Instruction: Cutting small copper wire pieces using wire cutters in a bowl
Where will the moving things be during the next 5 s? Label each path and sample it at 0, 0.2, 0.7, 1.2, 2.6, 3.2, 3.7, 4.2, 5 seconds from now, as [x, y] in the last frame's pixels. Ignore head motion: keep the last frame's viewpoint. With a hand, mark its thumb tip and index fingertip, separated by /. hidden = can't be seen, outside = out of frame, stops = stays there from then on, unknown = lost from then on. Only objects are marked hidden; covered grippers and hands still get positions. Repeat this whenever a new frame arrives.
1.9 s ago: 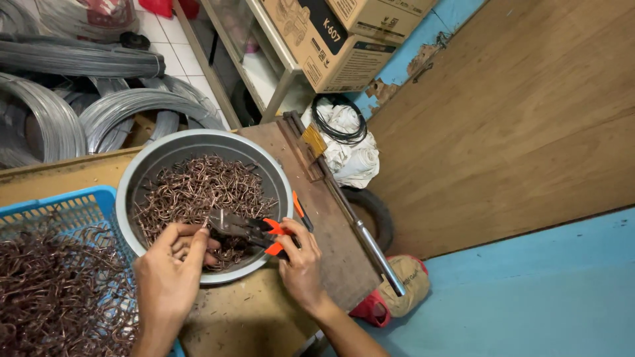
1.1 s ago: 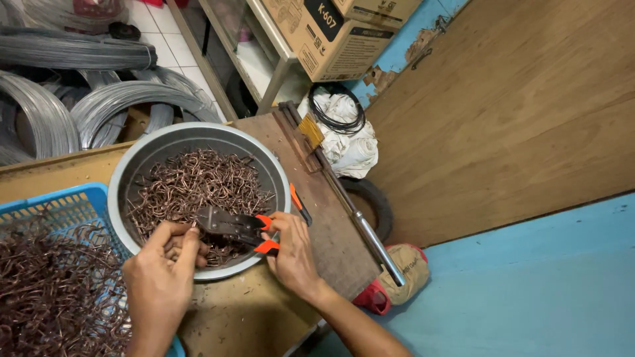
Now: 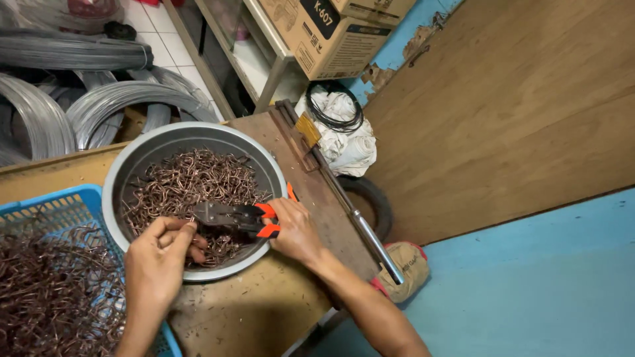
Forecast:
left hand: [191, 227]/[195, 232] [190, 223]/[195, 228] [187, 229]/[184, 223] [108, 290]/[92, 270] [109, 255]/[97, 246] [98, 254]/[93, 251] [91, 256]/[63, 241] [83, 261]/[76, 245] [82, 253]/[77, 247]
right hand: [287, 228]/[269, 213] [275, 215]/[274, 216] [267, 228]/[267, 213] [267, 231]/[264, 223] [258, 226]/[265, 223] [270, 233]/[268, 224] [274, 232]/[265, 220] [269, 233]/[265, 222] [264, 237]/[265, 209]

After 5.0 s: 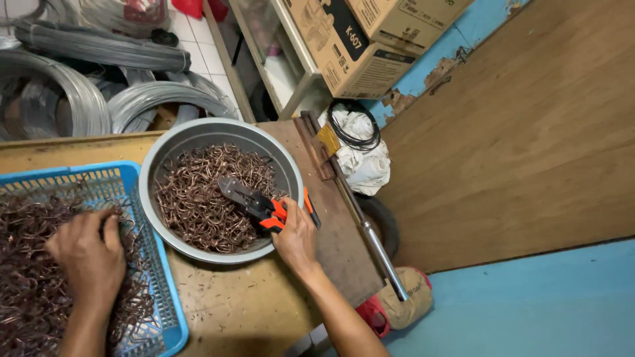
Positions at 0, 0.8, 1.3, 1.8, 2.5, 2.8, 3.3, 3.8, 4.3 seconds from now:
orange-handled wire cutters: [257, 205] [283, 210] [276, 214] [271, 227] [262, 233] [262, 231] [263, 224] [263, 215] [259, 218]
bent copper wire piece: hidden [172, 200] [212, 213] [215, 209] [227, 217] [225, 217] [231, 210] [234, 203] hidden
left hand: [114, 220]/[111, 213] [171, 212]/[168, 201] [203, 219]/[211, 204] [217, 221]/[223, 206] [225, 228]/[233, 228] [225, 227]/[226, 225] [225, 219]/[231, 216] [228, 218]/[234, 215] [222, 220]/[224, 220]
right hand: [278, 231]/[282, 203] [283, 231]/[288, 219] [281, 259]/[279, 240] [272, 263]/[271, 241] [268, 267]/[269, 248] [279, 267]/[274, 252] [271, 255]/[295, 206] [278, 240]/[291, 209] [284, 238]/[287, 219]

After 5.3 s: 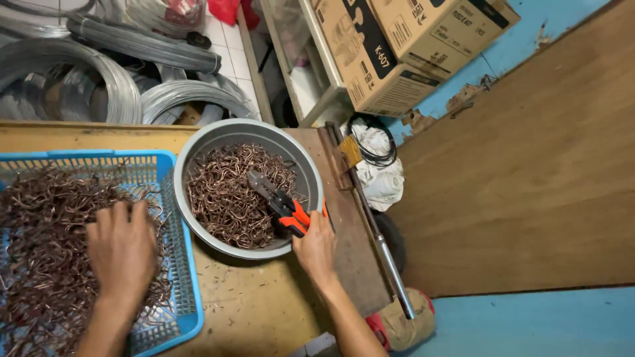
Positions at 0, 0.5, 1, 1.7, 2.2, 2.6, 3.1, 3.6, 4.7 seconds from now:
orange-handled wire cutters: [280, 203] [271, 200] [268, 205] [270, 207] [275, 208] [278, 207] [298, 204] [301, 208] [288, 206]
bent copper wire piece: hidden hidden hidden hidden hidden hidden [204, 207] [262, 192] [261, 193]
left hand: [147, 223]/[140, 208] [130, 227]/[128, 225] [160, 227]/[159, 217] [143, 220]/[137, 209] [145, 225]/[142, 214] [161, 231]/[153, 217] [208, 213]/[202, 189] [263, 204]/[262, 182] [259, 206]/[247, 190]
right hand: [298, 233]/[308, 221] [287, 231]/[299, 214] [288, 233]/[299, 214] [293, 236]/[298, 214] [291, 234]/[303, 217] [289, 231]/[306, 222] [297, 226]/[310, 232] [304, 239]/[306, 235] [316, 253]/[308, 235]

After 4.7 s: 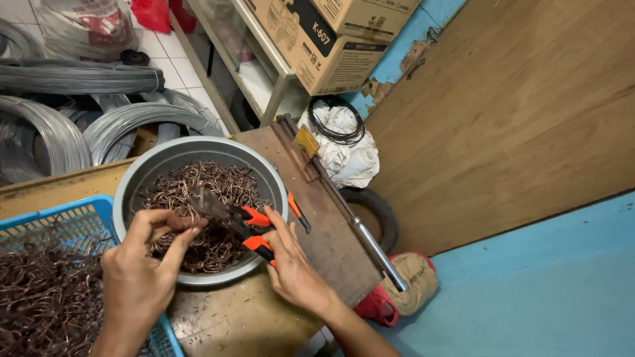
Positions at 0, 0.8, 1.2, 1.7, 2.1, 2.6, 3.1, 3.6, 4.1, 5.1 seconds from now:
orange-handled wire cutters: [236, 222] [238, 222] [235, 219] [237, 217] [237, 216] [255, 217] [227, 227] stops
left hand: [195, 235]/[176, 221] [198, 233]/[184, 218] [193, 234]/[178, 210] [197, 235]/[199, 227] [191, 229]/[194, 223] [197, 224]/[196, 193] [87, 276]/[81, 253] [73, 281]/[72, 280] [42, 300]/[48, 288] [81, 291]/[65, 283]
right hand: [279, 261]/[262, 247] [252, 250]/[269, 200] [259, 250]/[267, 211] [253, 243]/[268, 211] [255, 232]/[266, 225] [266, 243]/[271, 230] [255, 253]/[265, 228] [245, 252]/[262, 229] stops

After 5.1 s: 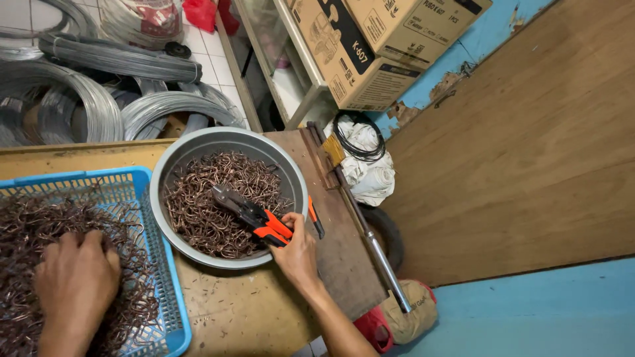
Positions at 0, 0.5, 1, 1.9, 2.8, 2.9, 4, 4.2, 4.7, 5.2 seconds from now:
orange-handled wire cutters: [252, 215] [252, 215] [252, 214] [251, 215] [264, 212] [264, 211] [264, 217] [262, 217] [265, 213] [260, 205]
bent copper wire piece: hidden hidden hidden [176, 213] [222, 194] [222, 194] [226, 194] [227, 194] [228, 195] [223, 187]
left hand: [111, 251]/[98, 240] [105, 267]/[95, 267] [100, 241]/[105, 247] [179, 225]/[170, 216] [218, 212]/[213, 214] [219, 211]/[214, 212] [221, 209]/[220, 209] [226, 210]/[220, 211] [225, 209]/[220, 208] [221, 200]/[214, 198]
right hand: [267, 237]/[285, 221] [264, 238]/[284, 220] [267, 237]/[285, 221] [273, 246]/[278, 238] [298, 253]/[287, 237] [295, 251]/[287, 237] [271, 241]/[283, 219] [272, 241]/[279, 219] [280, 235]/[282, 222] [280, 229]/[282, 221]

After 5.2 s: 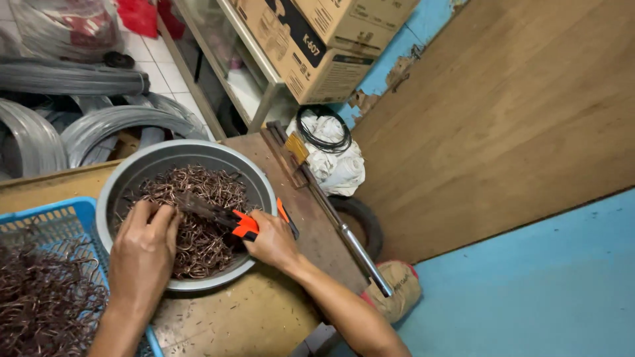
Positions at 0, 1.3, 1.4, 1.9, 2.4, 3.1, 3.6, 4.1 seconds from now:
orange-handled wire cutters: [224, 217] [227, 211] [225, 214] [220, 223] [235, 189] [248, 205] [260, 226] [256, 231]
left hand: [177, 220]/[169, 219] [177, 212]/[174, 218] [169, 215]/[175, 218] [165, 226]/[171, 224] [190, 249]/[197, 244] [197, 221]/[187, 227] [190, 223]/[173, 215] [171, 216]/[160, 216]
right hand: [249, 238]/[250, 230] [259, 231]/[257, 223] [251, 241]/[248, 226] [228, 244]/[238, 244] [256, 226]/[260, 203] [251, 225]/[272, 223] [257, 248]/[276, 251] [253, 253]/[252, 245]

